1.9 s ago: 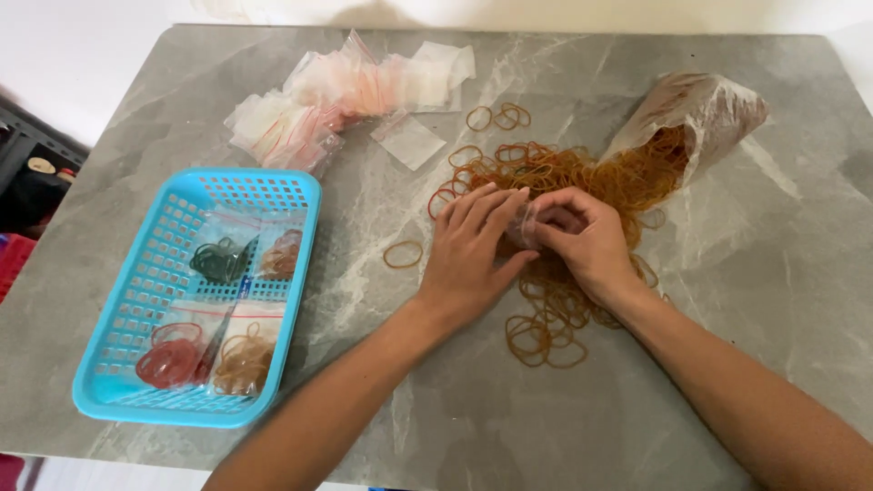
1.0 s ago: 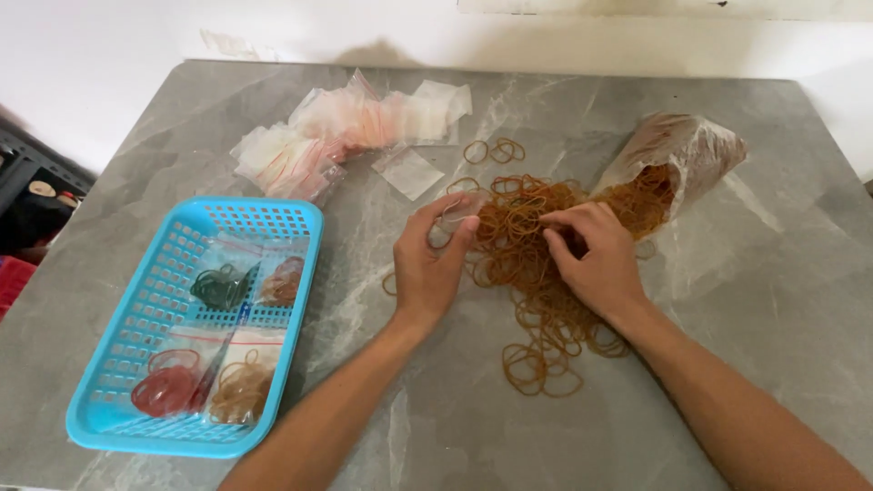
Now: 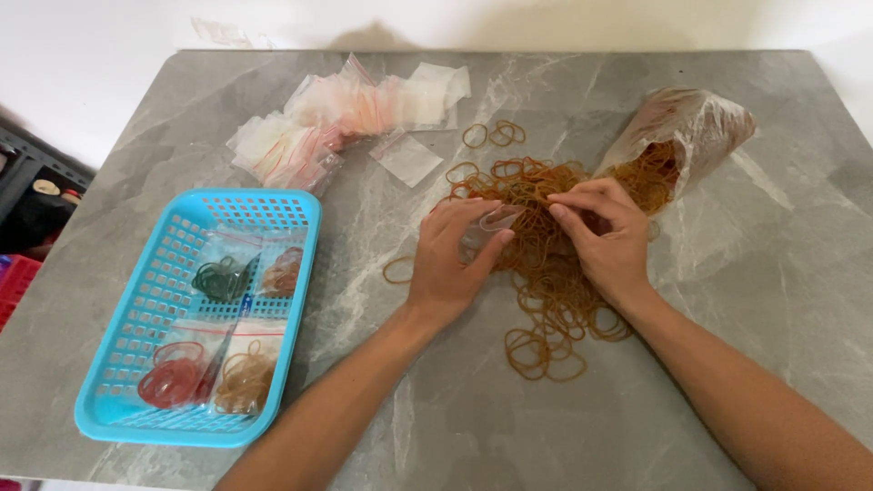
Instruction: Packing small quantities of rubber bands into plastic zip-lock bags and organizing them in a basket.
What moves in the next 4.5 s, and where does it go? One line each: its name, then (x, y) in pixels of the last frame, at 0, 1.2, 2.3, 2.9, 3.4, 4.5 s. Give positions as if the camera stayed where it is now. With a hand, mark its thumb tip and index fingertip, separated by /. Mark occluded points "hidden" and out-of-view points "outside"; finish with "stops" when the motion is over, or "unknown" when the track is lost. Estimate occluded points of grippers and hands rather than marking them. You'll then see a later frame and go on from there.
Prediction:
small clear zip-lock bag: (491, 226) (500, 232) (505, 253) (510, 247) (508, 248) (484, 230)
left hand: (511, 232)/(500, 204) (517, 241)/(509, 214) (527, 263)/(527, 231) (517, 252)/(519, 222) (514, 256)/(519, 218) (503, 233)/(496, 203)
right hand: (556, 203)/(553, 193) (554, 207)/(545, 211) (512, 257)/(520, 275) (532, 250)/(509, 253) (525, 253)/(509, 263) (577, 194)/(582, 222)

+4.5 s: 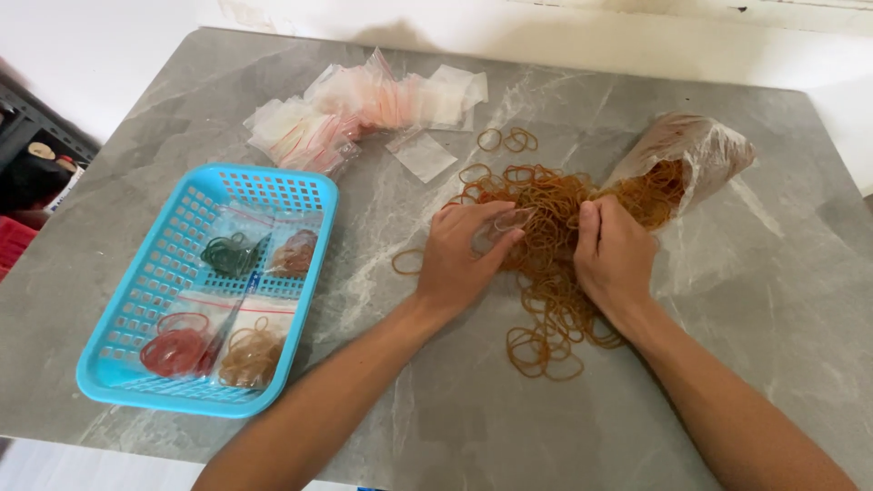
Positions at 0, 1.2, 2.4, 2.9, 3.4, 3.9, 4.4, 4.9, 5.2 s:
small clear zip-lock bag: (501, 228) (487, 230) (487, 231) (489, 236) (489, 248) (511, 246) (477, 220) (484, 242) (487, 239)
left hand: (519, 233)/(514, 203) (506, 232)/(496, 214) (507, 230)/(498, 211) (517, 244)/(505, 217) (510, 252)/(507, 222) (515, 254)/(523, 228) (498, 232)/(487, 207) (502, 244)/(499, 222) (506, 244)/(500, 223)
right hand: (590, 202)/(591, 231) (553, 218)/(570, 245) (542, 227)/(560, 246) (546, 233)/(551, 230) (527, 240)/(514, 235) (503, 260)/(513, 267) (529, 264)/(544, 253) (550, 239)/(549, 236) (548, 247)/(549, 238)

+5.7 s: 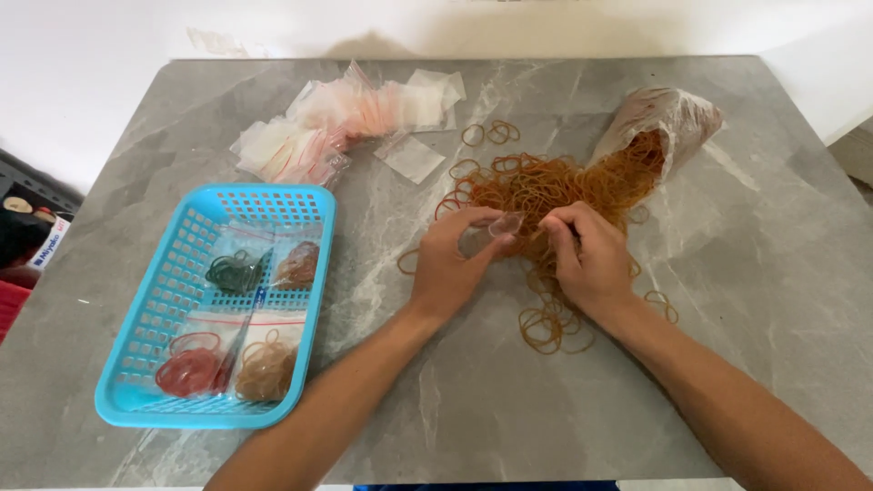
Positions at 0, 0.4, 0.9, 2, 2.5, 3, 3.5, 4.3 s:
small clear zip-lock bag: (492, 230) (498, 242) (514, 251) (507, 249) (516, 257) (507, 253) (514, 254) (472, 218)
left hand: (514, 238)/(505, 213) (517, 252)/(514, 222) (519, 262)/(527, 235) (514, 258)/(520, 230) (522, 264)/(530, 235) (515, 255)/(522, 230) (517, 260)/(524, 234) (485, 212)/(477, 192)
right hand: (552, 215)/(544, 227) (532, 232)/(532, 227) (513, 259)/(522, 273) (522, 245)/(517, 244) (517, 266)/(524, 271) (521, 254)/(518, 251) (512, 267)/(512, 257) (569, 224)/(566, 215)

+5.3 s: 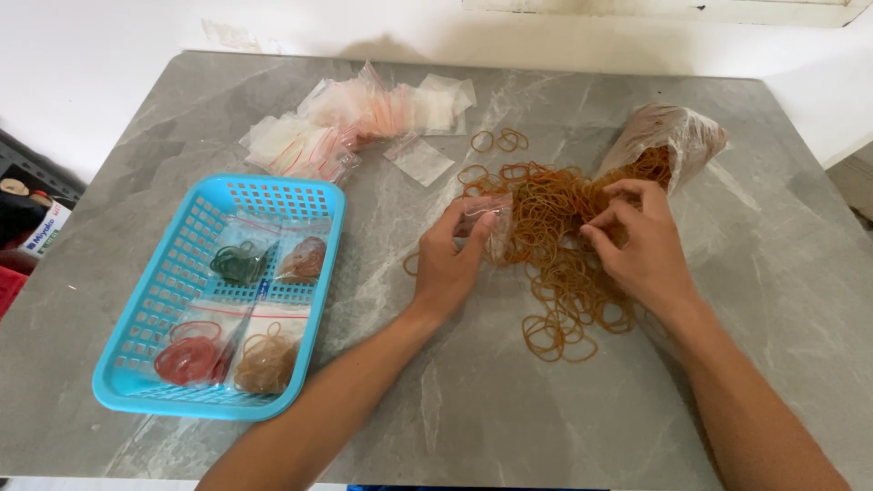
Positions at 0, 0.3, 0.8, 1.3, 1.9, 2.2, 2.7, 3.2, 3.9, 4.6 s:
small clear zip-lock bag: (487, 224) (491, 225) (498, 229) (514, 240) (530, 268) (522, 261) (493, 207) (463, 177) (430, 170) (445, 170)
left hand: (495, 212)/(495, 198) (498, 217)/(496, 202) (507, 224)/(505, 204) (527, 248)/(524, 219) (536, 271)/(548, 247) (526, 264)/(538, 241) (502, 202)/(496, 179) (481, 168)/(474, 151) (438, 157)/(429, 148) (459, 158)/(452, 147)
right hand: (589, 226)/(598, 225) (591, 221)/(597, 199) (573, 228)/(593, 239) (574, 231)/(571, 228) (530, 277)/(538, 286) (525, 270)/(531, 278) (570, 144)/(536, 161) (538, 178)/(537, 176) (471, 234)/(472, 226) (502, 185)/(502, 173)

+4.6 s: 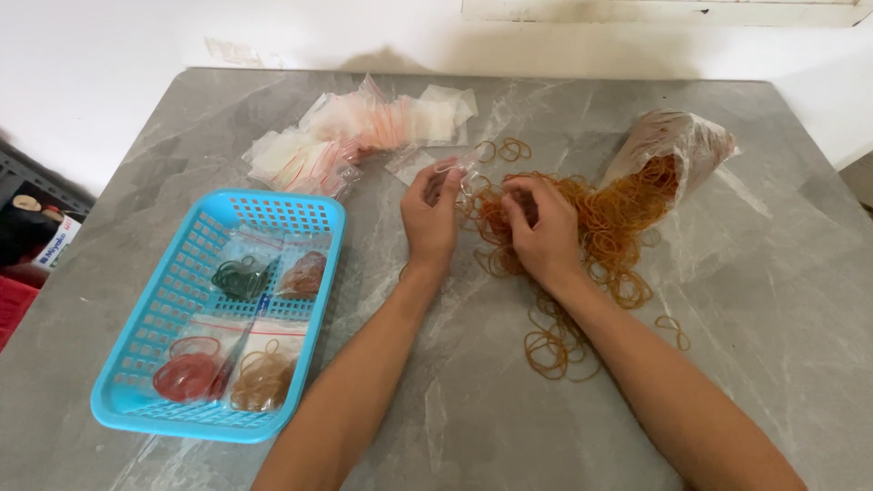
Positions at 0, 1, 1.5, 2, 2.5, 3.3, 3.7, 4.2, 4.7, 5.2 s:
small clear zip-lock bag: (447, 183) (497, 192) (507, 205) (498, 197) (439, 173) (460, 182) (479, 187) (482, 192) (501, 198) (492, 202)
left hand: (461, 170)/(454, 159) (501, 200)/(502, 177) (511, 214)/(518, 191) (500, 197)/(496, 177) (449, 163)/(437, 156) (448, 164)/(461, 160) (477, 171)/(481, 173) (485, 173)/(487, 174) (513, 195)/(505, 176) (517, 200)/(513, 175)
right hand: (505, 197)/(504, 186) (520, 176)/(528, 177) (506, 195)/(528, 235) (530, 178)/(516, 184) (486, 237)/(497, 237) (540, 177)/(531, 206) (539, 169)/(536, 192) (541, 165)/(539, 185) (530, 172)/(534, 166) (516, 197)/(505, 193)

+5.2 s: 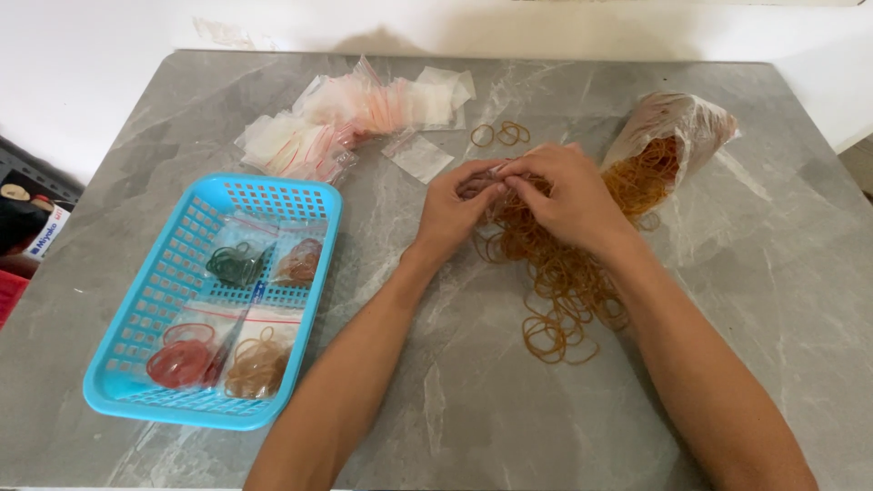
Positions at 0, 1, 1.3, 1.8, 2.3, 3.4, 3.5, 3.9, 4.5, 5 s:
small clear zip-lock bag: (487, 185) (497, 198) (508, 197) (510, 204) (508, 190) (491, 181) stops
left hand: (512, 183)/(508, 158) (526, 195)/(519, 175) (539, 211)/(532, 169) (524, 219)/(536, 173) (517, 208)/(523, 164) (502, 185)/(501, 158) (502, 185)/(501, 157) (504, 185)/(505, 159) (512, 191)/(510, 162) (510, 193)/(510, 164)
right hand: (512, 180)/(500, 176) (505, 221)/(513, 222) (514, 203)/(508, 217) (515, 216)/(501, 220) (517, 192)/(508, 184) (527, 173)/(515, 167) (533, 169)/(519, 168) (523, 174)/(525, 167) (511, 187)/(517, 173) (527, 168)/(519, 185)

